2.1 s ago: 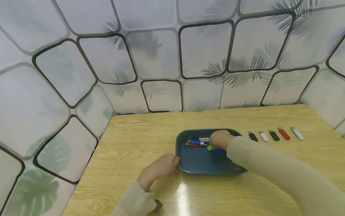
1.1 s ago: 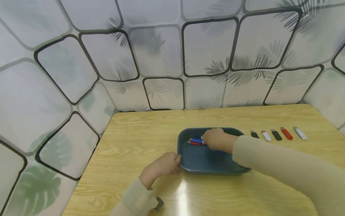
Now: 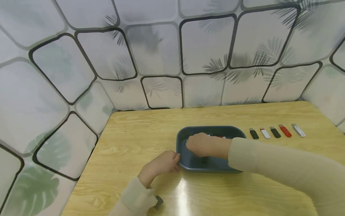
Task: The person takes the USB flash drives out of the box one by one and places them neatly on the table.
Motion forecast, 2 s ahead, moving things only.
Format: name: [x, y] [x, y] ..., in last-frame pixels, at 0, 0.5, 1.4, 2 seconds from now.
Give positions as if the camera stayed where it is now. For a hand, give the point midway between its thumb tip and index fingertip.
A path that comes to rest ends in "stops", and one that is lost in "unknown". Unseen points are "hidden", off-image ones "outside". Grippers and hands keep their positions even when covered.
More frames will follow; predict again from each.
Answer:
right hand: [196, 150] [204, 152] [206, 149] [209, 145]

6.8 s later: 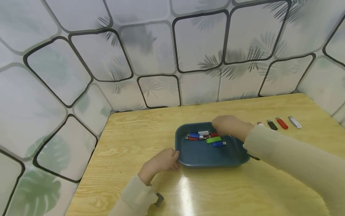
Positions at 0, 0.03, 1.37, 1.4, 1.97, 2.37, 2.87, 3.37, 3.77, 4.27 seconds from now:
blue USB flash drive: [219, 144] [219, 144] [219, 144] [219, 144] [219, 149] [223, 149] [223, 150] [226, 145] [231, 134] [253, 133]

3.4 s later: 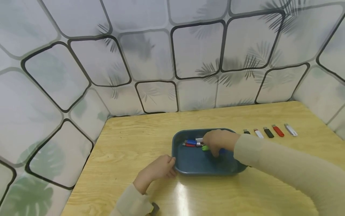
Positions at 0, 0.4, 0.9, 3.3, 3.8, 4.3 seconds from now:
blue USB flash drive: [223, 152] [227, 141] [249, 139] hidden [293, 151] [293, 151]
right hand: [214, 150] [218, 142] [241, 137] unknown

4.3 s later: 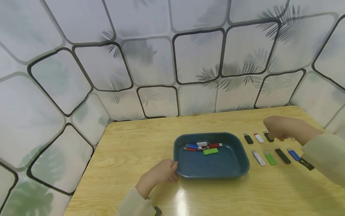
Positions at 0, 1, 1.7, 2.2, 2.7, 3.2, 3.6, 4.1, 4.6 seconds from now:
lime green USB flash drive: [210, 151] [210, 151] [210, 151] [208, 155] [212, 156] [216, 156] [216, 155] [219, 150] [223, 144]
right hand: [268, 135] [212, 142] [206, 151] [207, 152] unknown

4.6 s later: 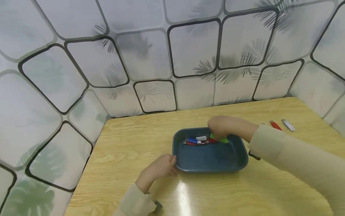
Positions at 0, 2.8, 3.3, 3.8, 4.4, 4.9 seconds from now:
lime green USB flash drive: [220, 139] hidden [303, 143] stops

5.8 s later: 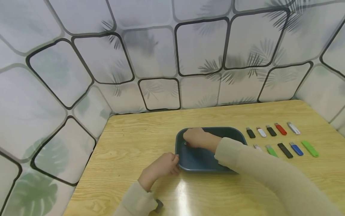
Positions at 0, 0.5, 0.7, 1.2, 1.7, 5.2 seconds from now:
right hand: [190, 144] [193, 143] [193, 144] [192, 147] [202, 141] unknown

